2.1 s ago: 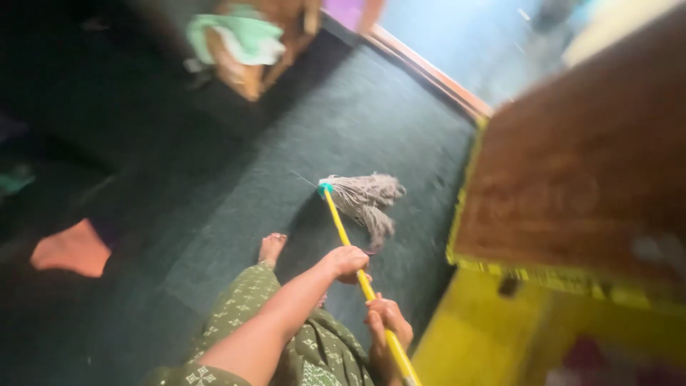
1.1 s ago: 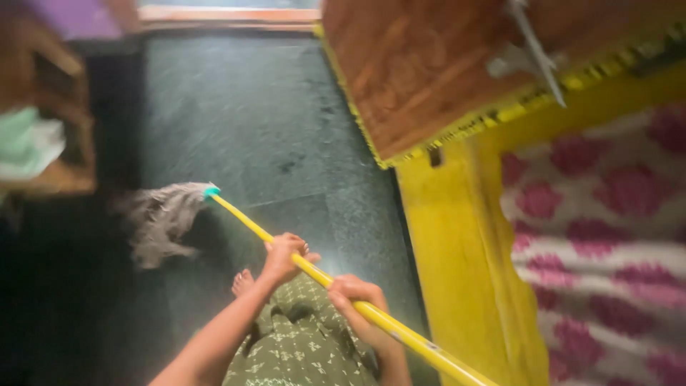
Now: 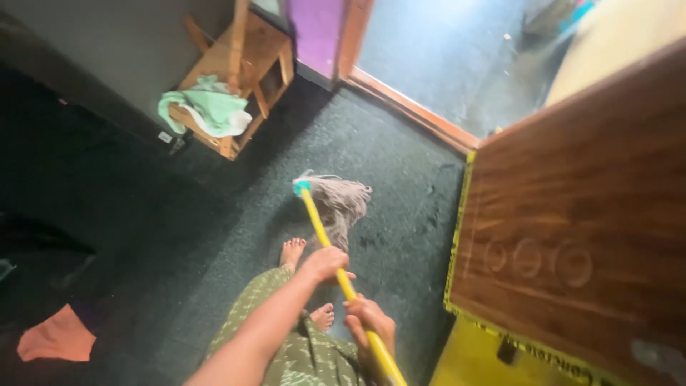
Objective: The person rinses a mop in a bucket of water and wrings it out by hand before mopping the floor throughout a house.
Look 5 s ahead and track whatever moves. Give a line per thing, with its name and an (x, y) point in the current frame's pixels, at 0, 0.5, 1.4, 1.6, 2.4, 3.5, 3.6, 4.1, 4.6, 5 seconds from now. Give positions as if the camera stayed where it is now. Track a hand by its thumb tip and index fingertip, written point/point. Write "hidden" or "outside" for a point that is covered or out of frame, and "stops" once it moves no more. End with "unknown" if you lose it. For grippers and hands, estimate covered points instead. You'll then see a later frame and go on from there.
string mop with yellow handle: (317, 223) (281, 211) (430, 252) (429, 208) (413, 140) (480, 230) (476, 193) (355, 135) (424, 175) (425, 308)
left hand: (351, 281)/(338, 272) (324, 262)/(309, 259) (409, 313)/(411, 311) (423, 273)/(413, 265) (421, 188)/(404, 191) (442, 290)/(449, 284) (446, 258)/(448, 249) (361, 194)/(353, 194) (399, 242)/(392, 235) (378, 372)/(384, 361)
right hand: (348, 316)/(351, 318) (326, 269)/(329, 276) (445, 342)/(434, 346) (449, 284)/(446, 293) (465, 184)/(470, 195) (482, 305)/(470, 305) (481, 257)/(477, 262) (383, 185)/(398, 187) (451, 255)/(451, 268) outside

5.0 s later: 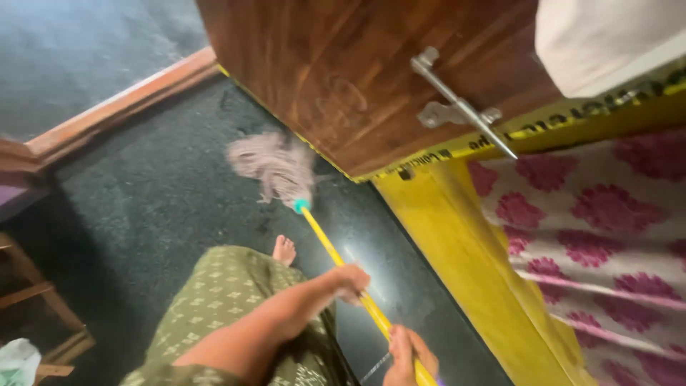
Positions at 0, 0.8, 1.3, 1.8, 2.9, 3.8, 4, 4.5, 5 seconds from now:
string mop with yellow handle: (325, 241) (99, 290) (87, 350) (321, 304) (209, 383) outside outside outside outside
left hand: (357, 303)/(352, 292) (208, 270)/(197, 273) (197, 315)/(186, 328) (350, 349)/(338, 344) (288, 366)/(279, 368) outside outside outside outside
right hand: (400, 331)/(392, 331) (150, 351)/(154, 347) outside outside outside outside outside outside outside

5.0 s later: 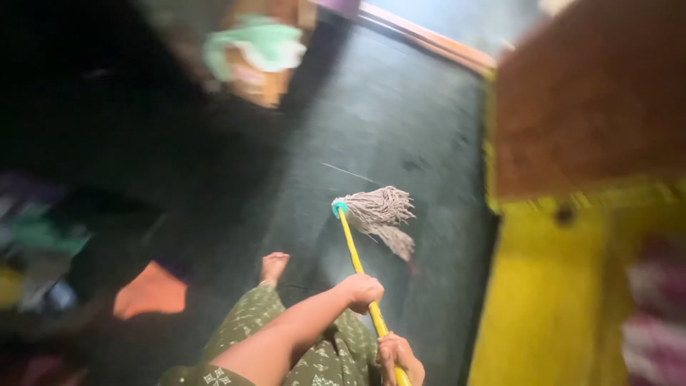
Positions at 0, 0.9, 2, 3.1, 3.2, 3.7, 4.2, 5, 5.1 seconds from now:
string mop with yellow handle: (352, 247) (274, 226) (389, 298) (324, 320) (349, 349) outside (340, 230) (287, 373) outside
left hand: (366, 307)/(365, 305) (310, 263)/(291, 266) (389, 359)/(388, 352) (318, 370)/(304, 361) outside outside (320, 292)/(318, 289) outside/(215, 382) outside
right hand: (385, 347)/(381, 353) (303, 305)/(320, 318) outside outside outside outside (322, 304)/(316, 310) outside outside

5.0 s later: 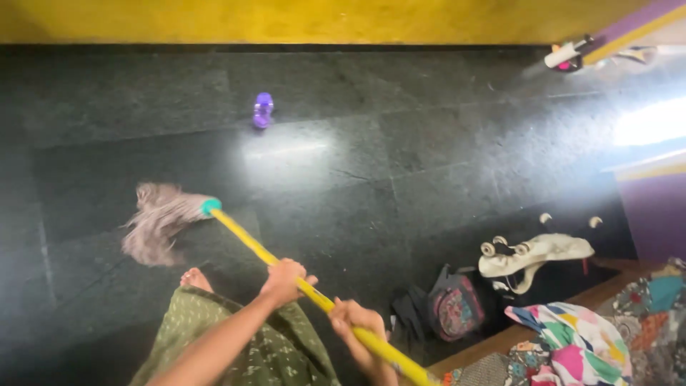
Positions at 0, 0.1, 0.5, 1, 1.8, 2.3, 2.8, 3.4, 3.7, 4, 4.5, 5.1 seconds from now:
string mop with yellow handle: (249, 240) (292, 237) (347, 250) (201, 269) (238, 284) (408, 307) (336, 278) (143, 365) (264, 295) (385, 296) (393, 280) (149, 373)
left hand: (312, 275)/(298, 282) (341, 297)/(328, 292) (370, 311)/(365, 303) (274, 284)/(272, 276) (304, 301)/(290, 308) (425, 361)/(421, 356) (381, 320)/(379, 316) (216, 331)/(204, 353) (318, 307)/(302, 318) (415, 353)/(408, 343) (438, 317)/(418, 317) (234, 336)/(227, 341)
right hand: (336, 323)/(340, 327) (368, 333)/(366, 339) (386, 342)/(381, 345) (265, 319)/(277, 323) (329, 358)/(337, 366) (466, 381)/outside (435, 332)/(428, 345) outside (356, 349)/(352, 351) (477, 373)/(466, 377) (481, 330)/(468, 335) (236, 385)/(242, 382)

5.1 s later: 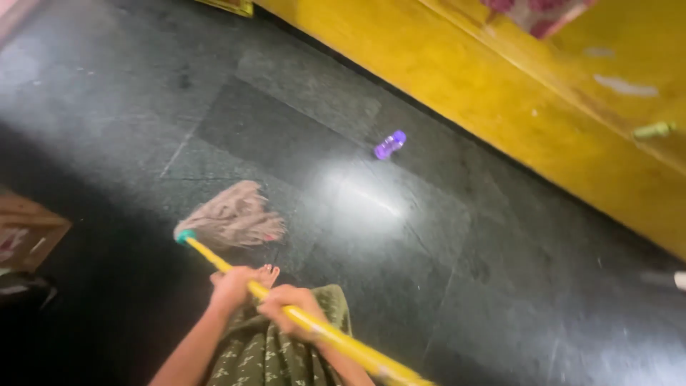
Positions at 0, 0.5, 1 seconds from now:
string mop with yellow handle: (211, 257) (298, 234) (418, 310)
left hand: (265, 287)/(258, 286) (339, 275)/(316, 272) (418, 378)/(416, 369)
right hand: (270, 310)/(274, 312) (352, 324)/(354, 323) outside

